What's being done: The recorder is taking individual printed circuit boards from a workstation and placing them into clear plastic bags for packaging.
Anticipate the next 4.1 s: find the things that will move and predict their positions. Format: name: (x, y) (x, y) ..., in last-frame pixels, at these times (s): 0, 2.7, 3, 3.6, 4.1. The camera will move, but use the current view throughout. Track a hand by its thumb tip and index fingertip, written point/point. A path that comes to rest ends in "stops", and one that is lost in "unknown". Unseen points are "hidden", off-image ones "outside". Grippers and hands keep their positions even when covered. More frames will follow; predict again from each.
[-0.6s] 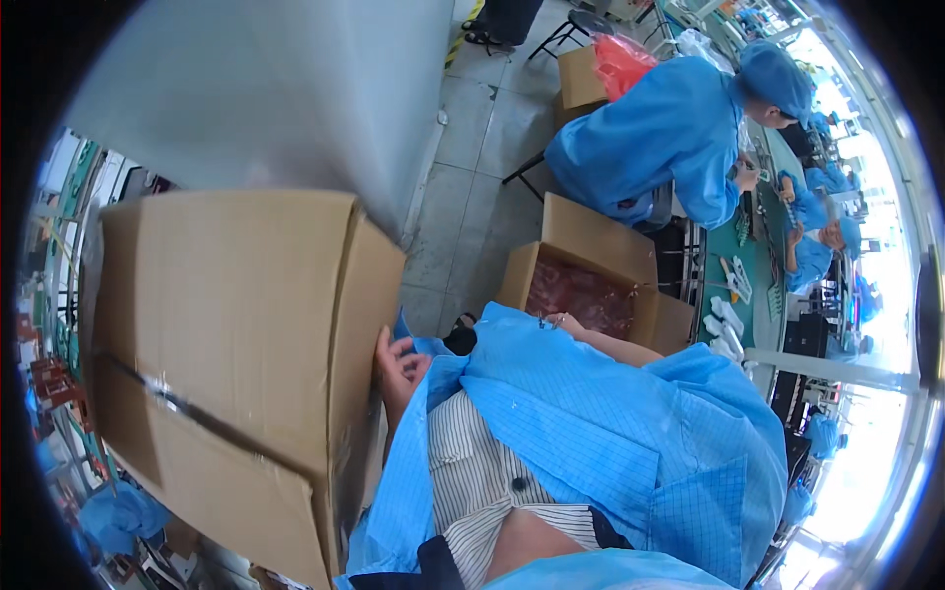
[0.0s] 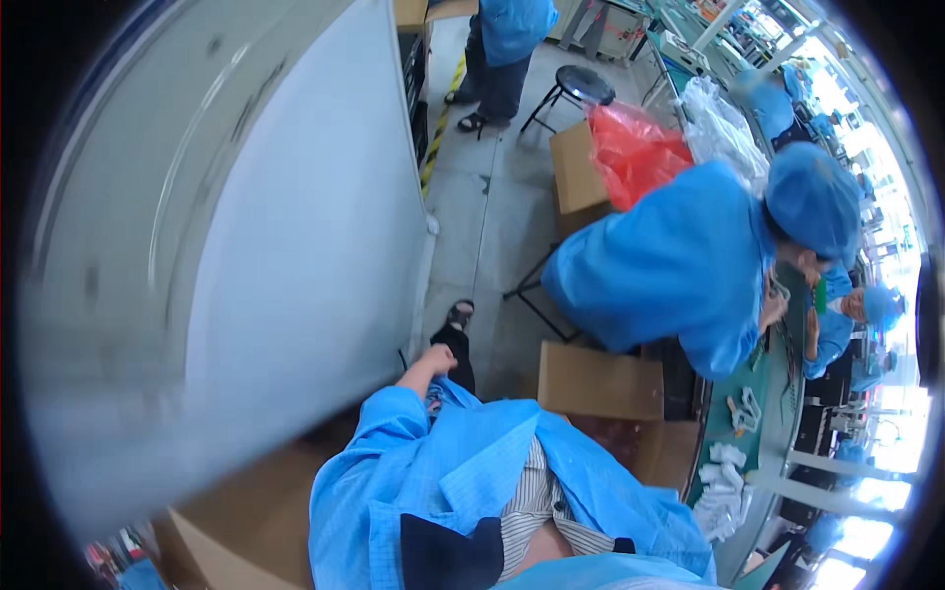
clear bag of white plastic housings: hidden (824, 97) (850, 331) (633, 541) (594, 583)

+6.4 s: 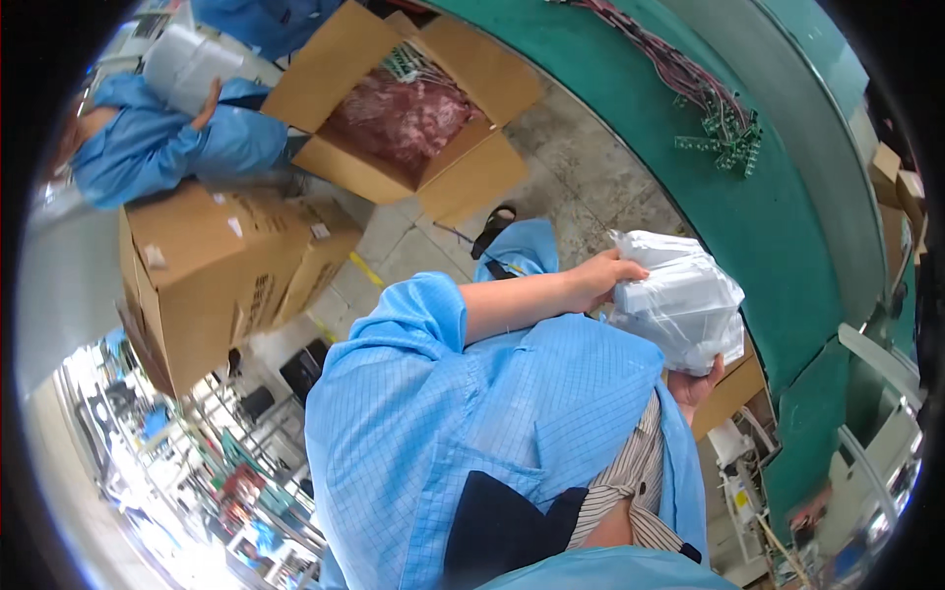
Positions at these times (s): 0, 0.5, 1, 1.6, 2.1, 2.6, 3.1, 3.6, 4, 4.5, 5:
clear bag of white plastic housings: (676, 299) (657, 313) (637, 316) (615, 297) (616, 299) (613, 308) (626, 324) (712, 334) (783, 319) (784, 305) (787, 314)
left hand: (646, 273)/(651, 260) (613, 301)/(619, 286) (582, 312)/(593, 293) (551, 296)/(563, 282) (552, 298)/(566, 283) (553, 304)/(567, 292) (573, 308)/(586, 295) (639, 338)/(647, 340) (695, 390)/(695, 376) (707, 361)/(703, 354) (765, 275)/(785, 261)
right hand: (721, 356)/(708, 328) (718, 354)/(705, 326) (701, 358)/(692, 327) (683, 337)/(668, 305) (684, 339)/(671, 304) (685, 352)/(673, 317) (679, 373)/(670, 348) (764, 377)/(764, 351) (844, 308)/(850, 298) (775, 338)/(798, 327) (773, 336)/(795, 323)

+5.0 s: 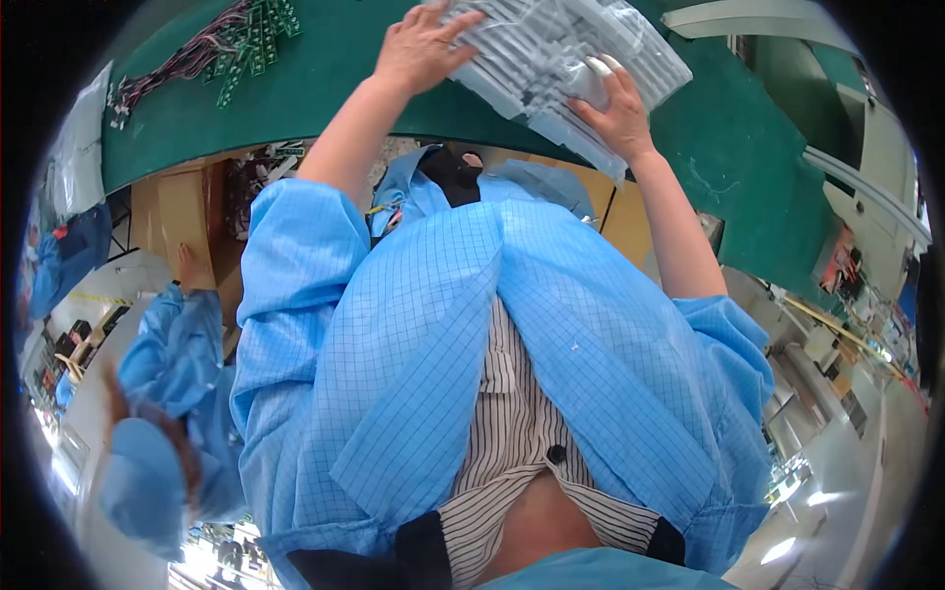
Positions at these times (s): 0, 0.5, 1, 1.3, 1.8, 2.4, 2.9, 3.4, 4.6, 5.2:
clear bag of white plastic housings: (561, 62) (552, 67) (494, 38) (510, 31) (494, 30) (477, 28) (487, 39) (479, 54) stops
white plastic housing: hidden hidden hidden hidden hidden hidden hidden hidden (514, 19) (509, 38)
left hand: (470, 55)/(483, 15) (439, 38)/(450, 6) (427, 59)/(422, 26) (496, 62)/(512, 33) (541, 67)/(527, 62) (528, 69)/(536, 62) (467, 76)/(451, 69) (344, 101)/(326, 95) (234, 50)/(243, 28) outside
right hand: (576, 99)/(593, 61) (573, 92)/(589, 55) (510, 49)/(517, 23) (521, 47)/(520, 40) (545, 35)/(560, 39) (544, 44)/(562, 43) (564, 81)/(582, 64) (637, 48)/(664, 60) (537, 28)/outside (511, 3)/(495, 11)

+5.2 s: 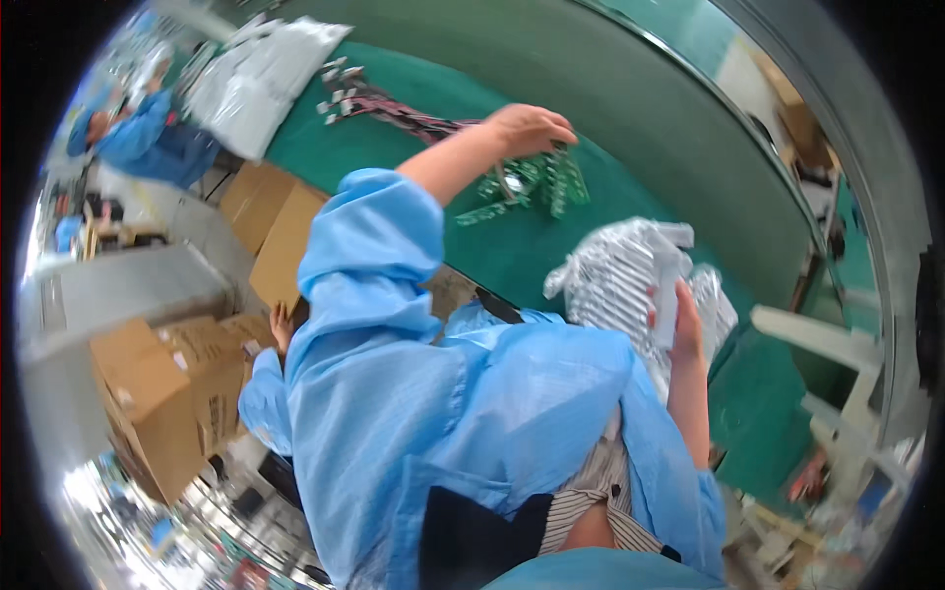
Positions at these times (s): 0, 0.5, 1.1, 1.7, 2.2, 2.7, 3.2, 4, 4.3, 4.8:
green circuit board with wires: (561, 165) (634, 226) (647, 297) (629, 298) (616, 308) (620, 300) (631, 352) (611, 339) stops
white plastic housing: (666, 302) (646, 287) (647, 296) (632, 295) (617, 296) (617, 291) (625, 347) (610, 334) stops
green circuit board with wires: hidden hidden hidden hidden hidden hidden hidden (572, 173) (563, 174) (695, 161)
white plastic housing: hidden hidden hidden hidden hidden hidden hidden hidden (691, 227) (707, 238)
left hand: (549, 150)/(563, 146) (618, 203)/(641, 189) (643, 285)/(665, 278) (633, 274)/(648, 252) (622, 294)/(631, 273) (618, 298)/(620, 276) (565, 326)/(570, 317) (558, 176)/(569, 167) (555, 153)/(571, 149) (679, 185)/(677, 166)
right hand: (682, 282)/(664, 274) (674, 272)/(651, 261) (672, 285)/(652, 268) (636, 308)/(642, 279) (626, 300)/(622, 304) (633, 305)/(629, 310) (637, 367)/(644, 355) (658, 297)/(660, 279) (678, 242)/(690, 223) (702, 284)/(708, 265)

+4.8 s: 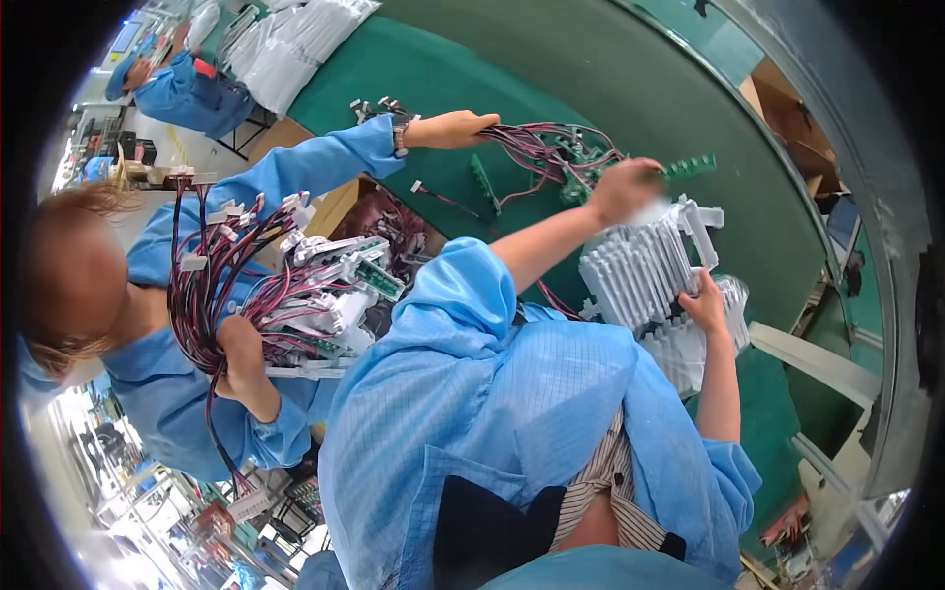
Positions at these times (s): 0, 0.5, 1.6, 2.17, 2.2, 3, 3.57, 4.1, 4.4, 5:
green circuit board with wires: (679, 170) (740, 377) (659, 327) (656, 330) (656, 331) (641, 318) (635, 325) (629, 322) (621, 318) (607, 314)
white plastic housing: (694, 248) (695, 231) (659, 314) (659, 323) (658, 324) (645, 311) (638, 317) (633, 314) (622, 309) (610, 303)
left hand: (660, 190)/(662, 173) (718, 355)/(742, 351) (638, 314)/(654, 310) (638, 313)/(655, 314) (639, 314)/(655, 314) (630, 311)/(640, 295) (619, 313)/(631, 303) (618, 313)/(625, 301) (610, 308)/(620, 299) (599, 306)/(605, 295)
right hand: (683, 290)/(692, 274) (691, 273)/(694, 262) (675, 311)/(652, 306) (666, 318)/(649, 310) (665, 319)/(648, 311) (640, 332)/(641, 330) (631, 328)/(636, 328) (629, 323)/(631, 325) (620, 320)/(618, 324) (607, 317)/(611, 317)

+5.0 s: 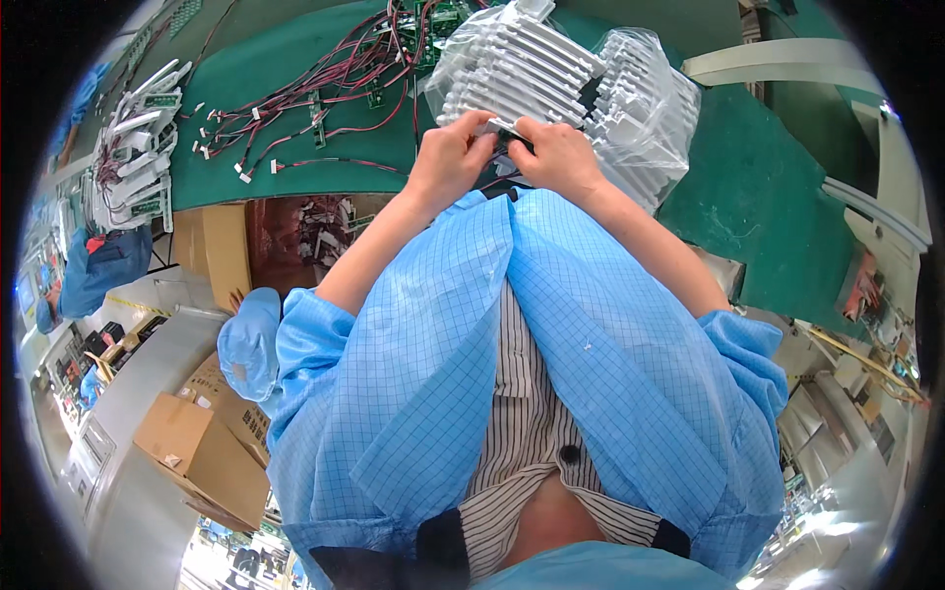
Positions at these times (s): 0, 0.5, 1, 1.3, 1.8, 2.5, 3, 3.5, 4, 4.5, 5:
green circuit board with wires: (512, 143) (519, 144) (516, 150) (515, 147) (552, 160) hidden hidden hidden hidden hidden hidden
white plastic housing: (508, 128) (516, 128) (510, 139) (511, 135) (536, 151) hidden hidden hidden hidden hidden hidden
green circuit board with wires: hidden hidden hidden hidden hidden hidden (446, 18) (523, 34) (579, 119) (575, 135) (576, 140)
white plastic housing: (532, 9) (532, 9) (532, 9) (532, 9) (532, 9) (532, 9) (554, 7) (589, 55) (591, 118) (586, 134) (587, 140)
left hand: (493, 140)/(494, 124) (498, 138)/(499, 115) (489, 144)/(493, 132) (497, 146)/(497, 128) (374, 122)/(353, 136) (425, 35)/(429, 26) (448, 3)/outside (475, 40)/(477, 12) (535, 102)/(552, 86) (535, 112)/(554, 94) (538, 113)/(552, 99)
right hand: (514, 146)/(524, 144) (521, 146)/(529, 148) (515, 155)/(523, 156) (515, 151)/(528, 151) (558, 167)/(552, 155) (557, 65)/(566, 65) (587, 17)/outside (568, 33)/(549, 54) (536, 61)/(508, 79) (526, 82)/(509, 98) (544, 75)/(515, 93)

